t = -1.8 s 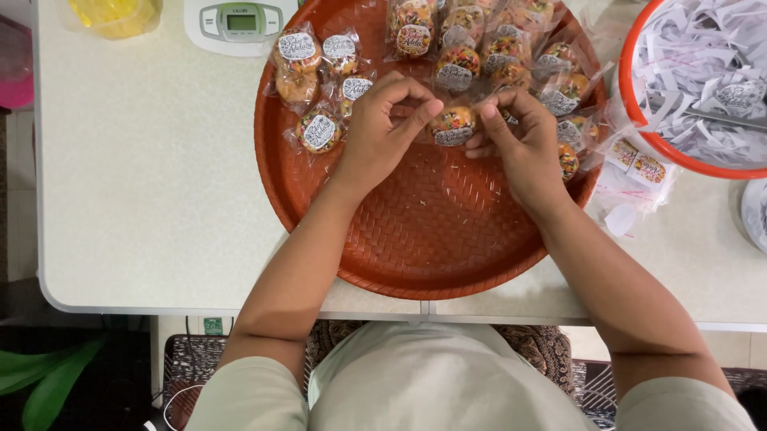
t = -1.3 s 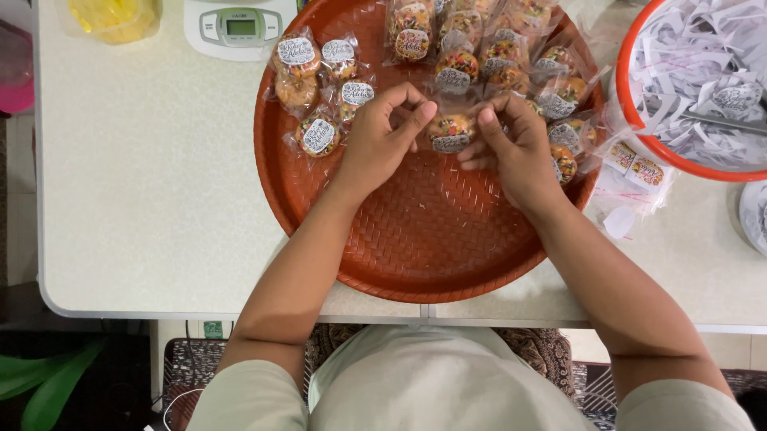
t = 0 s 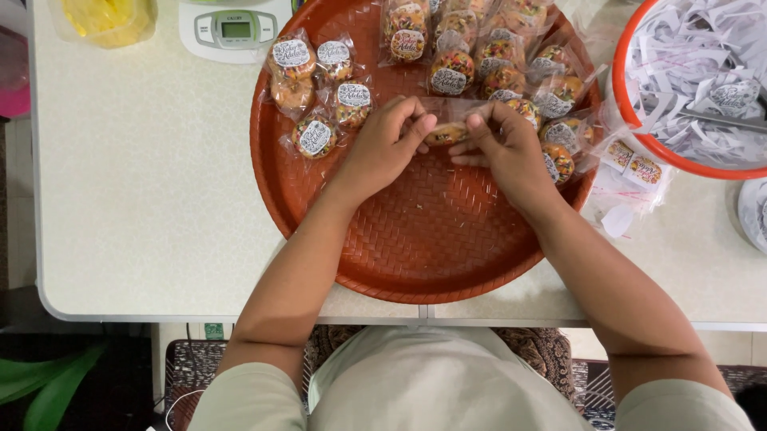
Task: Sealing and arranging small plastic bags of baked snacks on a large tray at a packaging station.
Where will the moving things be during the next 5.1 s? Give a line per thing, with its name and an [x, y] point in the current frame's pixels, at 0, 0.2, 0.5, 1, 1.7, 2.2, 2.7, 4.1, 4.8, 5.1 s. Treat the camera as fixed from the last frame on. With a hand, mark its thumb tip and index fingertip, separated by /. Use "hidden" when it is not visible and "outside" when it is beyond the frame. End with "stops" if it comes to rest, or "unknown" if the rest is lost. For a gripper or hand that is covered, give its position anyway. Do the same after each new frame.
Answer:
bagged sprinkle cookie with white label: [446, 129] [445, 129] [442, 128] [443, 129] [446, 135] [450, 135] [454, 141] [348, 66] [316, 91] [321, 107]
left hand: [430, 116]/[422, 132] [427, 117]/[421, 133] [425, 116]/[419, 134] [423, 121]/[418, 137] [424, 126]/[417, 148] [425, 140]/[407, 149] [420, 159]/[460, 127] [346, 67]/[306, 33] [299, 95]/[268, 51] [411, 87]/[413, 53]
right hand: [476, 116]/[471, 129] [470, 117]/[468, 129] [466, 119]/[465, 128] [471, 116]/[464, 130] [470, 117]/[462, 138] [469, 129]/[477, 151] [471, 124]/[469, 146] [461, 128]/[461, 131] [461, 131]/[460, 129] [457, 135]/[458, 131]

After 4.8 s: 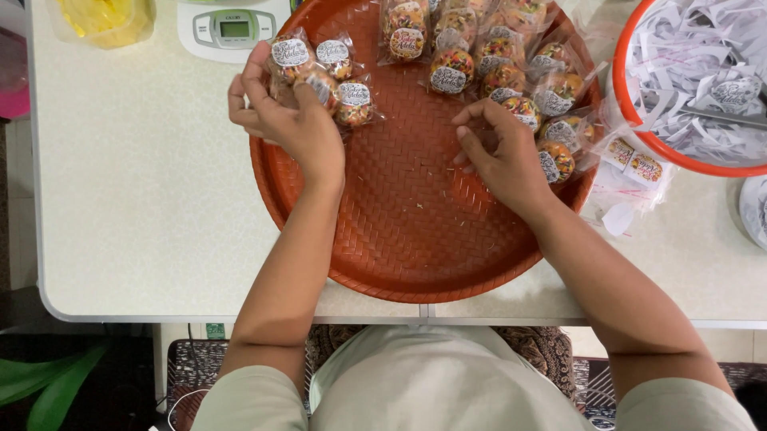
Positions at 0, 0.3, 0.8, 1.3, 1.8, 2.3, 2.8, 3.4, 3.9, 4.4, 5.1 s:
bagged sprinkle cookie with white label: [314, 91] [319, 107] stops
bagged sprinkle cookie with white label: [451, 71] [451, 71] [451, 71] [451, 72] [467, 91] [463, 116] [453, 126] [446, 126] [449, 128] [445, 135] [444, 136]
left hand: [297, 95]/[265, 52] [408, 87]/[410, 53] [444, 115]/[456, 59] [436, 115]/[452, 53] [435, 136]/[461, 72] [443, 115]/[446, 72] [450, 120]/[449, 108] [435, 108]/[429, 111] [427, 105]/[424, 112] [431, 108]/[427, 115] [439, 108]/[434, 109]
right hand: [460, 130]/[458, 128] [456, 134]/[456, 130] [453, 137]/[452, 132] [457, 132]/[464, 109] [465, 122]/[478, 91] [458, 128]/[471, 93] [447, 139]/[461, 116] [447, 136]/[453, 112] [488, 106]/[473, 106] [467, 117]/[470, 120] [478, 114]/[479, 120]

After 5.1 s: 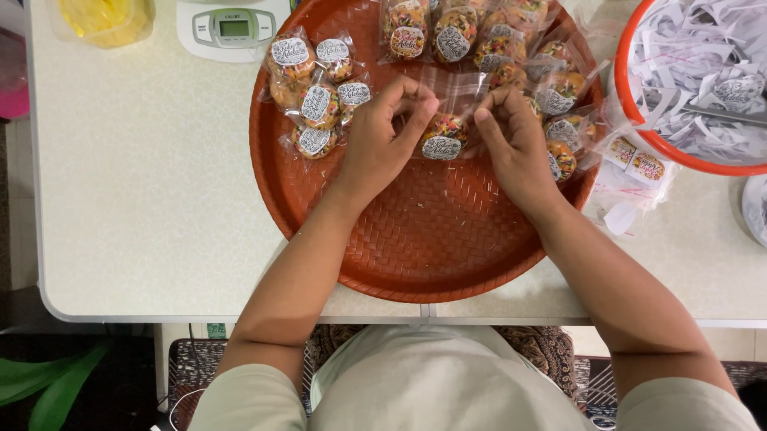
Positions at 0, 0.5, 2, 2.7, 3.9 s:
bagged sprinkle cookie with white label: [445, 134] [443, 133] [440, 154] [444, 159] [454, 154]
left hand: [439, 105]/[434, 107] [426, 100]/[433, 93] [447, 127]/[449, 133] [442, 135]/[444, 134] [452, 131]/[451, 139]
right hand: [478, 112]/[479, 117] [479, 110]/[481, 120] [454, 134]/[453, 131] [445, 139]/[455, 127] [468, 128]/[476, 138]

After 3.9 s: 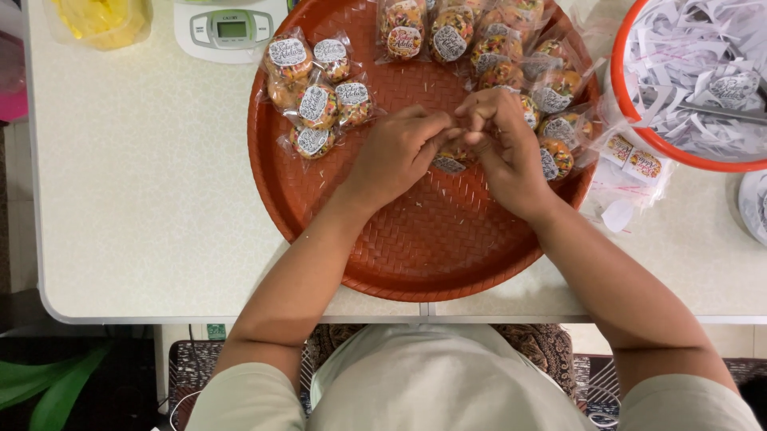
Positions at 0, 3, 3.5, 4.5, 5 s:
bagged sprinkle cookie with white label: [452, 153] [438, 125] [428, 100] [433, 107] [430, 108]
left hand: [449, 130]/[448, 138] [434, 77]/[434, 96] [399, 64]/[407, 82] [408, 82]/[406, 100] [411, 86]/[406, 106]

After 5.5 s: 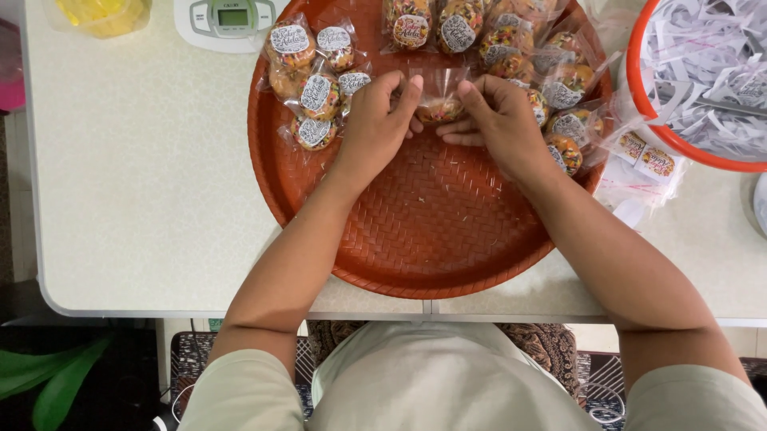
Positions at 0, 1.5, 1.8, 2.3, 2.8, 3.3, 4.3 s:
left hand: [422, 80]/[419, 106] [405, 111]/[443, 88] [435, 121]/[451, 87] [440, 99]/[441, 89] [409, 67]/[410, 107] [436, 84]/[441, 80] [445, 103]/[425, 89]
right hand: [461, 86]/[455, 103] [468, 102]/[448, 110] [471, 92]/[485, 113] [449, 96]/[449, 83] [454, 89]/[453, 98] [456, 86]/[474, 96] [452, 91]/[454, 96]

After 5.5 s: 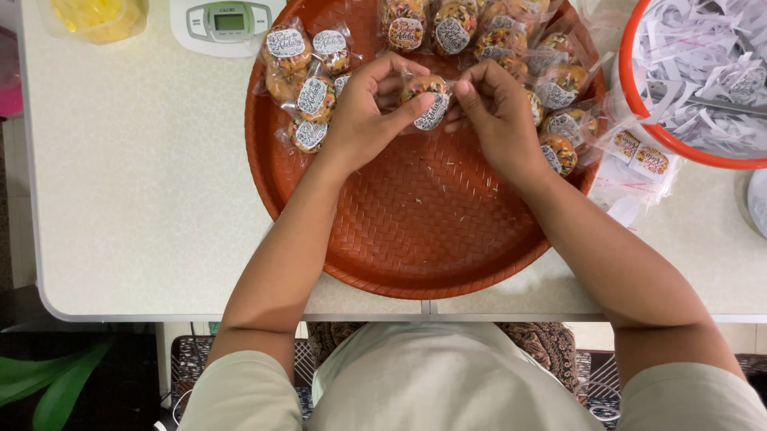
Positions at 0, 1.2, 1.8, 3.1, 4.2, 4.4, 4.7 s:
bagged sprinkle cookie with white label: [427, 102] [274, 126] [265, 125] stops
bagged sprinkle cookie with colorful label: [405, 32] [405, 32] [401, 32] [434, 100] [418, 105] [423, 108] [422, 102]
left hand: [435, 98]/[426, 80] [282, 100]/[257, 82] [370, 8]/[376, 10] [422, 66]/[417, 76] [419, 84]/[410, 91] [415, 84]/[410, 91] [412, 83]/[407, 90]
right hand: [457, 85]/[457, 95] [443, 99]/[445, 99] [442, 100]/[442, 103] [426, 105]/[431, 95] [442, 91]/[452, 83] [453, 82]/[470, 86] [459, 76]/[469, 73]

